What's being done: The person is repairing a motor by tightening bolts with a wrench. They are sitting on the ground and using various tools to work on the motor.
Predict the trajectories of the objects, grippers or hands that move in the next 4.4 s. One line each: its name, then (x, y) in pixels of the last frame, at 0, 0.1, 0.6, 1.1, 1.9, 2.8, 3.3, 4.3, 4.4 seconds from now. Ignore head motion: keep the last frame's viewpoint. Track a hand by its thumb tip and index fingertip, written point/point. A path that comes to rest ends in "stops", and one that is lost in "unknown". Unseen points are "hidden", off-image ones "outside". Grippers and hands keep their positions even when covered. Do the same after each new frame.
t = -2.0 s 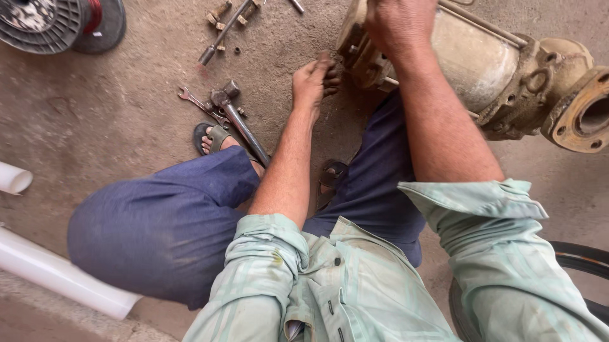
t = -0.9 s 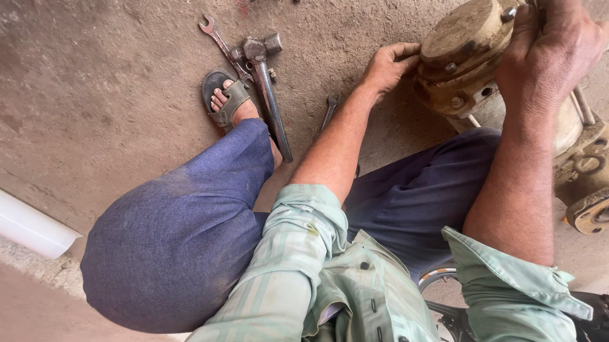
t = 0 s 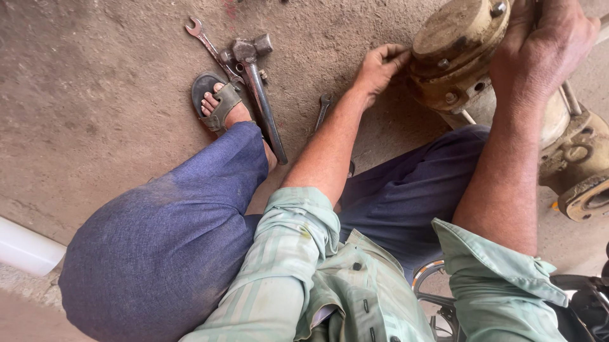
left hand: (415, 51)/(414, 41) (416, 55)/(417, 35) (413, 55)/(413, 42) (413, 57)/(417, 42) (413, 54)/(416, 37) (410, 59)/(414, 45) (408, 59)/(404, 41) (409, 63)/(410, 37) (410, 58)/(413, 44)
right hand: outside/(524, 4) (532, 6)/(524, 2) (534, 2)/outside (531, 3)/outside (530, 6)/outside (528, 2)/outside (528, 12)/outside stops

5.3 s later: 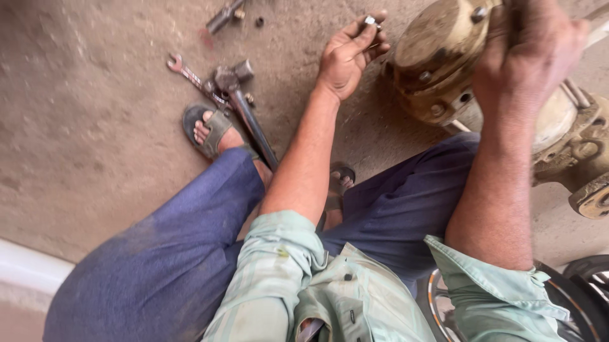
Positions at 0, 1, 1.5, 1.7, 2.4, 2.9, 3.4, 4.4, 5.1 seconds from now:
left hand: (371, 28)/(384, 13) outside (426, 2)/(426, 5) (424, 10)/(424, 19) outside outside outside outside outside
right hand: (507, 3)/(503, 7) (488, 13)/(490, 17) outside outside outside outside/(433, 3) outside/(442, 5) outside outside

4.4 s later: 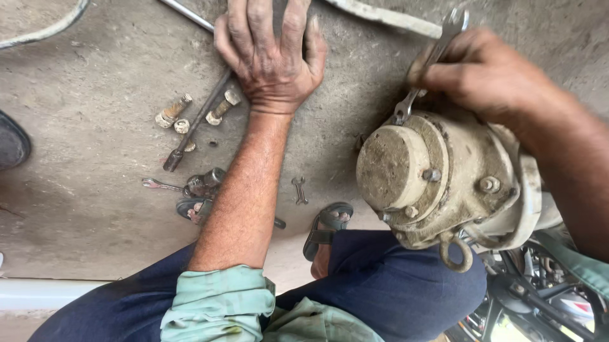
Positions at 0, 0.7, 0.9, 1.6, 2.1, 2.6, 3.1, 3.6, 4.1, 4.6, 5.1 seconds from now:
silver open-ended wrench: (428, 68) (436, 80) (423, 76) (431, 77) (424, 73) (422, 73) (425, 80) (429, 83) (428, 97) (451, 58) (405, 68)
right hand: (419, 76)/(414, 80) outside/(459, 34) outside/(426, 25) outside/(461, 43) outside/(452, 27) outside/(447, 32) outside/(449, 46) outside/(459, 49) (488, 21)/(478, 76) outside/(517, 16) outside/(406, 28)

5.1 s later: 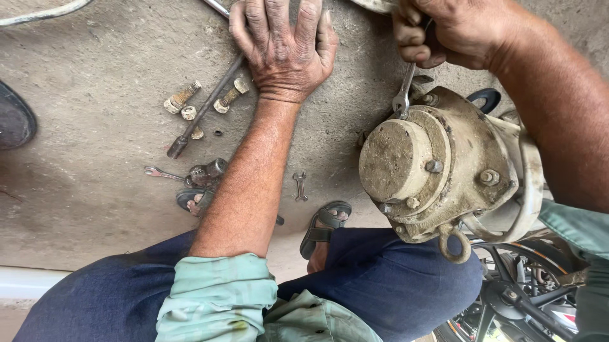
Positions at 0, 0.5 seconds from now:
right hand: outside/(416, 26) (378, 11)/(365, 29)

